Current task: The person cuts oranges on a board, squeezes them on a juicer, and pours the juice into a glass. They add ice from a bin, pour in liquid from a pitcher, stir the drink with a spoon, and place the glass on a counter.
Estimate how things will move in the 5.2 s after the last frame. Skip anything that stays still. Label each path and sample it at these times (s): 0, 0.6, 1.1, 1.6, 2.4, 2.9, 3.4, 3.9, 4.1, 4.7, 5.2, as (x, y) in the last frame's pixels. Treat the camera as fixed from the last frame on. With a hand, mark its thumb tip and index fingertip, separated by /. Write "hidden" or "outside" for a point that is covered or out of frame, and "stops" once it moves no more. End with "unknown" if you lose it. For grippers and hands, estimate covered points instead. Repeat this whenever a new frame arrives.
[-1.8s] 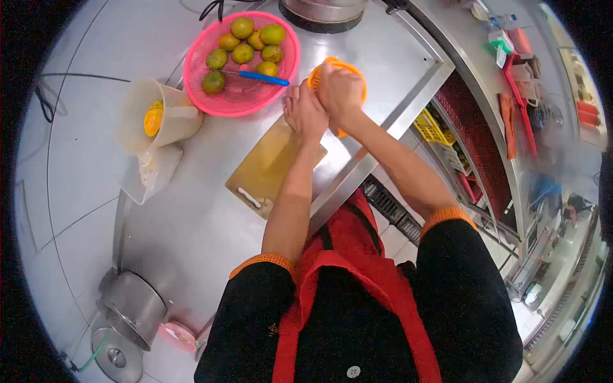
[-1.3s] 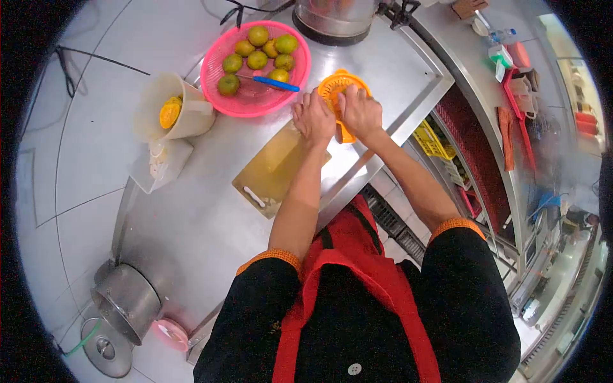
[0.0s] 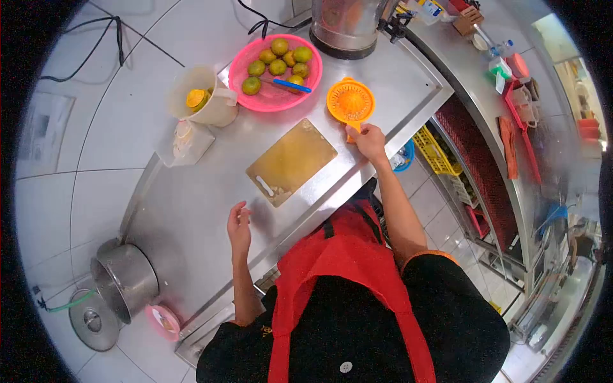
orange juicer strainer top: (351, 101) (352, 98) (309, 77) (191, 89) (197, 88) stops
left hand: (244, 207)/(243, 200) (255, 202)/(258, 194) (249, 209)/(251, 202) (243, 261)/(242, 253) (290, 282)/(290, 277) (309, 313)/(309, 312) (300, 375)/(301, 373) (296, 371)/(301, 367) (289, 379)/(291, 375) outside outside
right hand: (348, 125)/(356, 131) (369, 118)/(369, 123) (337, 96)/(334, 103) (218, 94)/(213, 89) (241, 78)/(233, 69) (364, 117)/(379, 102) (279, 300)/(272, 298) (299, 359)/(298, 358) (296, 371)/(294, 369) outside outside

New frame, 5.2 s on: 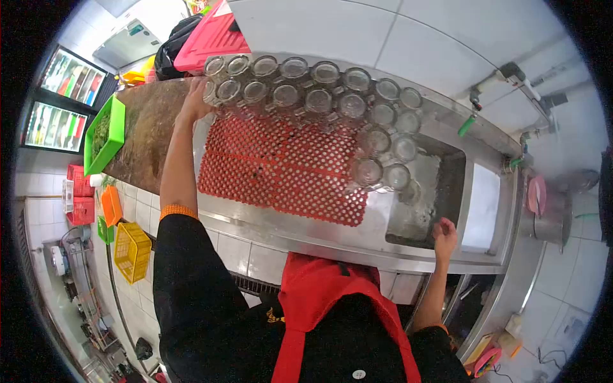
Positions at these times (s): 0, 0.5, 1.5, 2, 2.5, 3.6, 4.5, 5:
orange juicer cup with handle: (460, 377) (460, 377) (460, 377) (460, 377) (458, 379) outside outside outside
clear glass mug: (211, 93) (203, 95) outside (463, 372) (482, 369) outside outside (486, 368)
left hand: (213, 103)/(207, 73) (203, 105)/(198, 80) (421, 372)/(416, 376) (471, 367)/(468, 366) (487, 364)/(485, 365) (480, 381)/(477, 380) outside (492, 364)/(490, 363)
right hand: (437, 223)/(441, 218) (420, 246)/(423, 241) outside (457, 381)/(459, 379) outside outside outside outside

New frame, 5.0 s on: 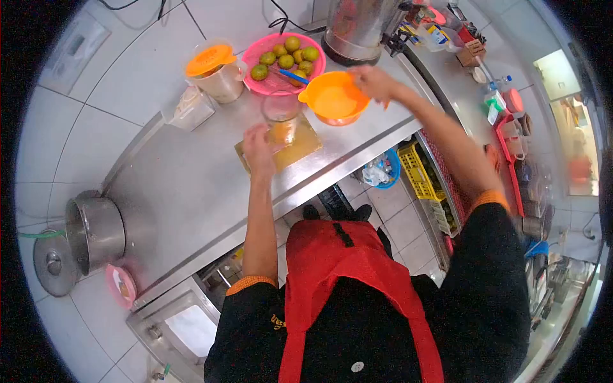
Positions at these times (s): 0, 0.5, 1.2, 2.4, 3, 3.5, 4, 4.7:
orange juicer cup with handle: (337, 98) (294, 123) (306, 121) stops
clear glass mug: (282, 117) (281, 151) (479, 281) (522, 304) (516, 310) (510, 315) (512, 316) (515, 310)
left hand: (262, 124)/(267, 123) (257, 164)/(263, 157) (482, 274)/(480, 273) (526, 304)/(522, 302) (519, 312)/(516, 313) (513, 318)/(508, 319) (515, 318)/(511, 320) (515, 311)/(514, 314)
right hand: (356, 82)/(345, 77) (337, 124)/(344, 110) (405, 333)/(404, 331) (503, 294)/(502, 295) (510, 285)/(511, 284) (507, 293)/(507, 290) (507, 289)/(509, 284) (509, 303)/(509, 296)

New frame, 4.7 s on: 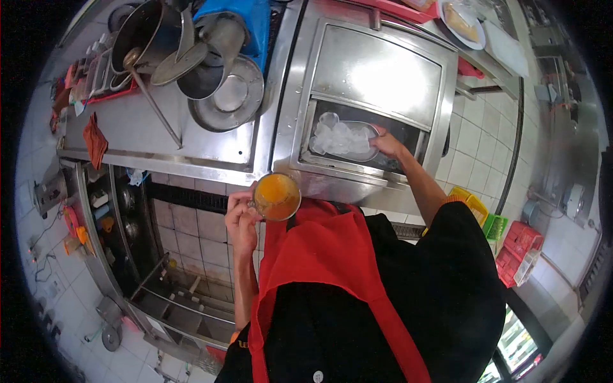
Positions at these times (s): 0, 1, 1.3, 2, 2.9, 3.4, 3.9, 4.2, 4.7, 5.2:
clear glass mug: (277, 196) (361, 147) (347, 143) (229, 194) (344, 149) (350, 136) (339, 134) (310, 142) (246, 165) (229, 158)
metal ice scoop: (347, 140) (428, 153) (433, 147) (328, 138) (415, 141) (420, 138) (416, 130) (392, 94) (289, 84) (226, 94)
left hand: (250, 208)/(252, 218) (333, 142)/(331, 151) (318, 141)/(322, 146) (202, 215)/(208, 197) (316, 147)/(316, 158) (323, 133)/(321, 145) (313, 135)/(309, 148) (281, 143)/(286, 150) (220, 184)/(232, 183) (215, 184)/(221, 179)
right hand: (368, 142)/(359, 124) (467, 155)/(448, 131) (471, 151)/(457, 124) (350, 126)/(341, 114) (448, 129)/(441, 113) (453, 129)/(445, 116) (445, 120)/(436, 107) (424, 101)/(413, 80) (324, 78)/(315, 62) (218, 158)/(232, 128)

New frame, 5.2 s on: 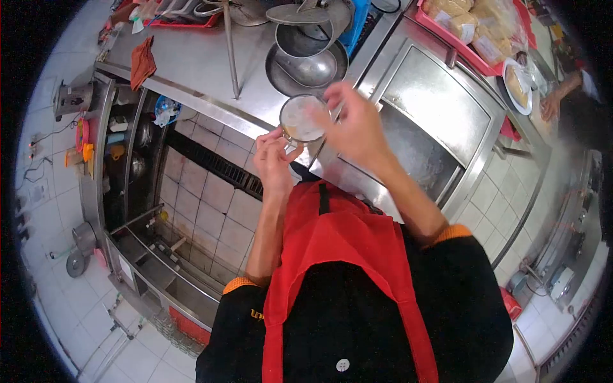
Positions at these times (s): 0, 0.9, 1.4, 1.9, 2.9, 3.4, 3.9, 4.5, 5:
clear glass mug: (305, 120) (268, 146) (175, 158) (135, 95) (119, 17) (119, 2) stops
steel sliding ice bin lid: (441, 103) (441, 103) (373, 140) (157, 94) hidden hidden hidden hidden hidden
dark-stained plastic pitcher: hidden hidden hidden (108, 18) outside hidden hidden hidden hidden
left hand: (280, 138)/(287, 136) (243, 156)/(251, 147) (160, 167)/(165, 166) (124, 108)/(126, 111) (110, 25)/(114, 23) (113, 8)/(116, 6) (116, 5)/(119, 2) stops
right hand: (312, 110)/(332, 91) (418, 136)/(412, 133) (382, 144)/(420, 161) (154, 50)/(160, 43) outside unknown

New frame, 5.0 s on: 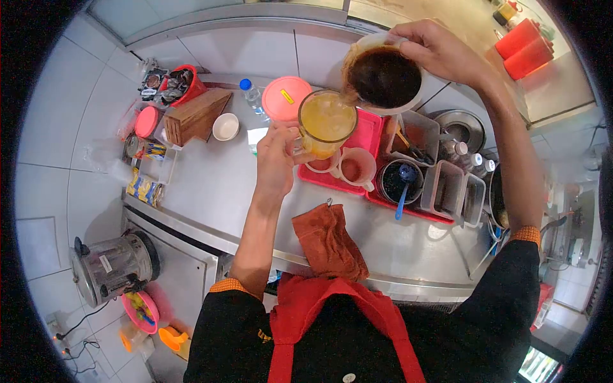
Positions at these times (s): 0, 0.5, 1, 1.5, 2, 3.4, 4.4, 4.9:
clear glass mug: (327, 122) (315, 129) (313, 143) (354, 181) (397, 203) (416, 227) (347, 260) (335, 258)
dark-stained plastic pitcher: (384, 76) (363, 102) (350, 115) stops
long metal spoon: hidden hidden hidden hidden (495, 222) (449, 223) (370, 259) (355, 260)
left hand: (288, 125)/(303, 120) (281, 136)/(295, 132) (274, 155)/(283, 159) (311, 190)/(320, 182) (366, 206)/(369, 200) (390, 235)/(394, 227) (321, 275)/(325, 269) (310, 273)/(315, 277)
right hand: (400, 43)/(391, 44) (388, 83)/(384, 87) (398, 99)/(402, 98) (429, 142)/(432, 139) (525, 220)/(519, 216) (456, 221)/(455, 211) (371, 256)/(373, 248) (358, 258)/(361, 248)

